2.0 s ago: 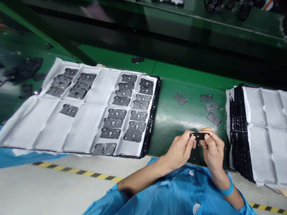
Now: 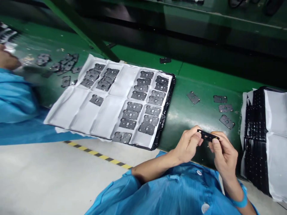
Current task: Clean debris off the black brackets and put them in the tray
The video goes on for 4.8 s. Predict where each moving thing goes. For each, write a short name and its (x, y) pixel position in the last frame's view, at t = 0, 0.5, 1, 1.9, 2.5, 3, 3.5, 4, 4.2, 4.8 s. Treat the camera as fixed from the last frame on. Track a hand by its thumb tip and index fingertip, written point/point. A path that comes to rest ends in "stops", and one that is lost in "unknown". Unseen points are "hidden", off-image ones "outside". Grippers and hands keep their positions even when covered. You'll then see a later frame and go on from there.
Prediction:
black plastic bracket: (208, 136) (206, 137) (208, 136) (209, 135) (217, 133) (211, 134) (209, 134) stops
left hand: (201, 132)/(200, 143) (200, 129)/(197, 140) (202, 134)/(199, 141) (200, 132)/(207, 135) (203, 138)/(208, 137) (206, 130)/(210, 132) stops
right hand: (214, 139)/(207, 139) (211, 141)/(205, 141) (213, 140)/(207, 141) (214, 138)/(209, 141) (223, 137)/(217, 141) (218, 140)/(211, 140) (216, 138)/(210, 142) (215, 137)/(210, 144) (214, 138)/(210, 146) (214, 138)/(209, 144)

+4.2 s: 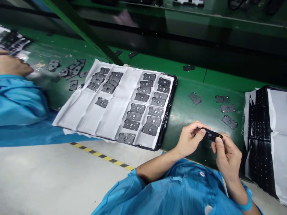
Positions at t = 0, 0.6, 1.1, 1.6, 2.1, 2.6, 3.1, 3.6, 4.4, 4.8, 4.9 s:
black plastic bracket: (211, 134) (211, 135) (208, 135) (208, 138) (208, 138) (209, 138) (209, 139) (207, 140) (200, 142) (193, 104) (194, 101)
left hand: (208, 130)/(210, 132) (208, 131)/(211, 132) (204, 129)/(210, 133) (203, 132)/(206, 138) (204, 132)/(207, 137) (204, 134)/(209, 138) (203, 137)/(209, 139) (205, 137)/(209, 139) (195, 138)/(198, 139) (188, 100)/(192, 101) (189, 97)/(193, 97)
right hand: (217, 138)/(213, 146) (217, 138)/(211, 144) (214, 139)/(209, 141) (214, 139)/(210, 136) (216, 137)/(211, 137) (216, 136)/(210, 137) (215, 136)/(210, 137) (214, 136)/(210, 136) (206, 140)/(202, 138) (203, 136)/(198, 136) (206, 136)/(199, 136)

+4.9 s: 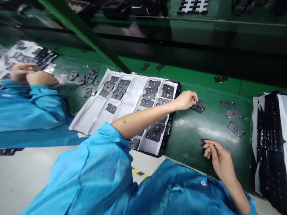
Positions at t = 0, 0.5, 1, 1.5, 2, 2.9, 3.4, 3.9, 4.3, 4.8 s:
black plastic bracket: (221, 79) (221, 79) (221, 79) (230, 82) (238, 96) (227, 150) (224, 146) stops
left hand: (193, 102)/(197, 103) (195, 106)/(200, 101) (193, 107)/(196, 101) (227, 86)/(226, 80) (231, 92)/(230, 97) (220, 152)/(213, 156) (217, 148)/(211, 152) stops
right hand: (210, 144)/(204, 143) (212, 144)/(203, 142) (212, 145)/(204, 142) (220, 147)/(212, 141) (233, 147)/(229, 140) (234, 148)/(223, 145) (229, 146)/(220, 143) (228, 145)/(220, 143) (227, 144)/(219, 143) (226, 146)/(218, 145)

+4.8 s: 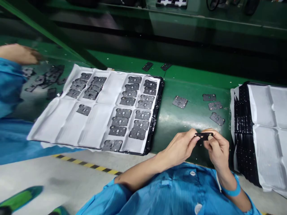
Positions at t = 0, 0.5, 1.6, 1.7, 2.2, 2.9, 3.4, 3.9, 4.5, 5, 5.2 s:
black plastic bracket: (204, 136) (203, 136) (198, 136) (198, 135) (198, 133) (195, 133) (193, 135) (196, 136) (195, 136) (193, 138) (194, 139)
left hand: (198, 138)/(192, 143) (197, 137)/(192, 142) (190, 131)/(187, 139) (190, 132)/(188, 139) (192, 139)/(192, 137) (191, 128)/(190, 136) (189, 128)/(189, 137) (190, 130)/(190, 141) (190, 131)/(190, 144) (188, 134)/(189, 144) (189, 138)/(191, 146)
right hand: (208, 135)/(201, 135) (207, 135)/(200, 135) (202, 139)/(196, 137) (203, 138)/(196, 137) (204, 135)/(199, 135) (200, 134)/(197, 141) (198, 137)/(195, 141) (202, 135)/(199, 134) stops

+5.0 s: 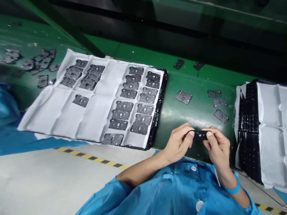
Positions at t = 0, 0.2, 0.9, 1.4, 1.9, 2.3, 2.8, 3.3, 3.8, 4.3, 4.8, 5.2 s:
black plastic bracket: (200, 135) (201, 136) (195, 134) (190, 133) (180, 100) (183, 100) (184, 105) (183, 105) (177, 105) (171, 107) (176, 105) (179, 102)
left hand: (194, 131)/(194, 141) (195, 134)/(196, 142) (194, 130)/(190, 135) (187, 129)/(185, 132) (177, 98)/(178, 98) (177, 96)/(179, 94) (178, 109)/(181, 104) (179, 109)/(183, 104) (175, 109)/(176, 107) (171, 109)/(168, 109) (173, 107)/(175, 103) (174, 106)/(178, 100)
right hand: (207, 132)/(202, 132) (207, 131)/(202, 133) (203, 131)/(198, 129) (198, 132)/(194, 129) (195, 132)/(191, 128) (194, 132)/(190, 129) (197, 124)/(193, 122) (189, 102)/(186, 102) (184, 105)/(182, 106) (184, 105)/(184, 107) (201, 121)/(201, 122) (201, 125)/(197, 127)

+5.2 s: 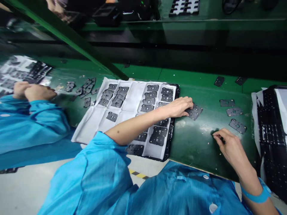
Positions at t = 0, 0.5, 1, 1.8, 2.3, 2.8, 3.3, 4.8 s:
black plastic bracket: (219, 81) (219, 81) (219, 81) (219, 81) (219, 81) (239, 82) (243, 79) (242, 150)
left hand: (187, 116)/(190, 110) (189, 113)/(192, 110) (187, 113)/(190, 110) (188, 113)/(192, 110) (191, 109)/(192, 105) (240, 88)/(233, 80) (235, 82)/(231, 86) (233, 148)/(236, 137)
right hand: (216, 135)/(212, 137) (211, 130)/(205, 126) (202, 113)/(198, 108) (205, 108)/(197, 98) (207, 109)/(200, 100) (209, 134)/(203, 131) (217, 136)/(213, 130) (252, 149)/(247, 136)

